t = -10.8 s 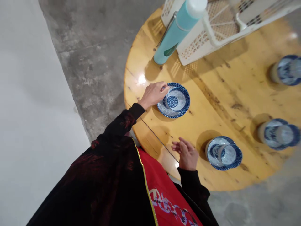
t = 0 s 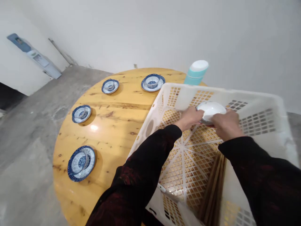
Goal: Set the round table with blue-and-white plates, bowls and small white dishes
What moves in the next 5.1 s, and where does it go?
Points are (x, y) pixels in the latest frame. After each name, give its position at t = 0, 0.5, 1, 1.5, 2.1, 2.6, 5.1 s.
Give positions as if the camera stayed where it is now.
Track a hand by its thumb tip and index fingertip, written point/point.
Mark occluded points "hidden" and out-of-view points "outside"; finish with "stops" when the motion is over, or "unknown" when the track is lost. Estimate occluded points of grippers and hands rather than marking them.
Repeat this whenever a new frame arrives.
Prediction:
small white dish: (211, 112) (174, 167) outside outside (50, 177) (69, 154) (117, 117)
left hand: (207, 112)/(206, 109) (159, 159)/(158, 148) outside outside (45, 178)/(54, 173) (64, 151)/(72, 149) unknown

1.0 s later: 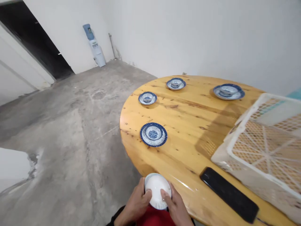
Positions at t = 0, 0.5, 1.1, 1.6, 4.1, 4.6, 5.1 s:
small white dish: (157, 191) (119, 176) (132, 129) (151, 116) (185, 104) (194, 102) (183, 133)
left hand: (154, 184)/(154, 176) (117, 176)/(119, 172) (130, 128)/(130, 128) (149, 113)/(152, 115) unknown
right hand: (161, 189)/(160, 182) (124, 173)/(123, 168) (135, 129)/(136, 127) (153, 117)/(156, 119) (185, 110)/(185, 110) (192, 110)/(192, 109) unknown

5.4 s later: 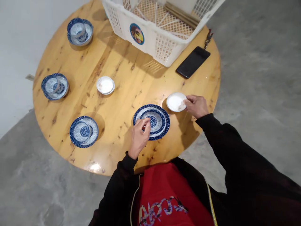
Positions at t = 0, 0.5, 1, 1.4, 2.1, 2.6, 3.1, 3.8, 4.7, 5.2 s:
small white dish: (177, 102) (175, 102) (175, 108) stops
small white dish: (105, 85) (105, 85) (105, 85) (105, 85) (105, 90) (114, 97) (119, 140) (117, 140) (117, 138) (117, 138)
left hand: (149, 123)/(152, 121) (158, 127)/(162, 124) (145, 121)/(148, 118) (121, 118)/(123, 115) (107, 98)/(105, 94) (112, 112)/(107, 104) (126, 155)/(129, 152) (116, 146)/(119, 149) (115, 146)/(118, 148) (113, 146)/(117, 148)
right hand: (185, 102)/(181, 102) (184, 101)/(179, 99) (190, 94)/(187, 95) (135, 88)/(134, 89) (116, 89)/(117, 87) (120, 97)/(119, 92) (125, 136)/(126, 135) (124, 137)/(127, 136) (124, 136)/(125, 134) (122, 136)/(124, 132)

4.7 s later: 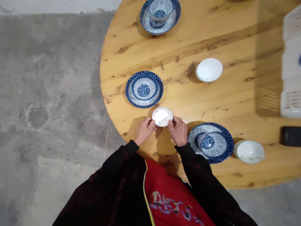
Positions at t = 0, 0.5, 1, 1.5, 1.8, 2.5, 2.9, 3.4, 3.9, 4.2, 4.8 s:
small white dish: (209, 70) (209, 70) (209, 70) (205, 70) (204, 70) (201, 70) stops
left hand: (155, 121)/(154, 124) (155, 119)/(154, 123) (142, 119)/(142, 126) (142, 121)/(144, 126) (142, 121)/(144, 125) (139, 137)/(139, 141) (130, 159)/(131, 158) (84, 134)/(89, 134) (80, 107)/(85, 108) (90, 85)/(94, 89) (118, 29)/(119, 38)
right hand: (169, 121)/(167, 119) (169, 120)/(169, 117) (209, 77)/(206, 80) (204, 77)/(202, 78) (206, 76)/(203, 78) (186, 132)/(185, 126) (163, 159)/(160, 153) (117, 140)/(121, 137) (102, 120)/(107, 119) (101, 98)/(103, 100) (107, 69)/(107, 74)

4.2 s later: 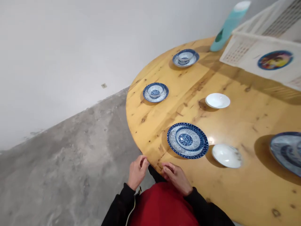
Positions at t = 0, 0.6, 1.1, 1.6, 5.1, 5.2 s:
small white dish: (218, 100) (218, 100) (218, 100) (218, 100) (199, 94) (191, 98)
left hand: (146, 159)/(149, 160) (144, 109)/(144, 112) (148, 93)/(145, 96) (148, 91)/(146, 94) (188, 94)/(187, 97) (182, 96)/(178, 100)
right hand: (162, 167)/(160, 167) (154, 138)/(152, 140) (146, 119)/(146, 122) (143, 113)/(143, 117) (198, 95)/(198, 98) (192, 98)/(192, 101)

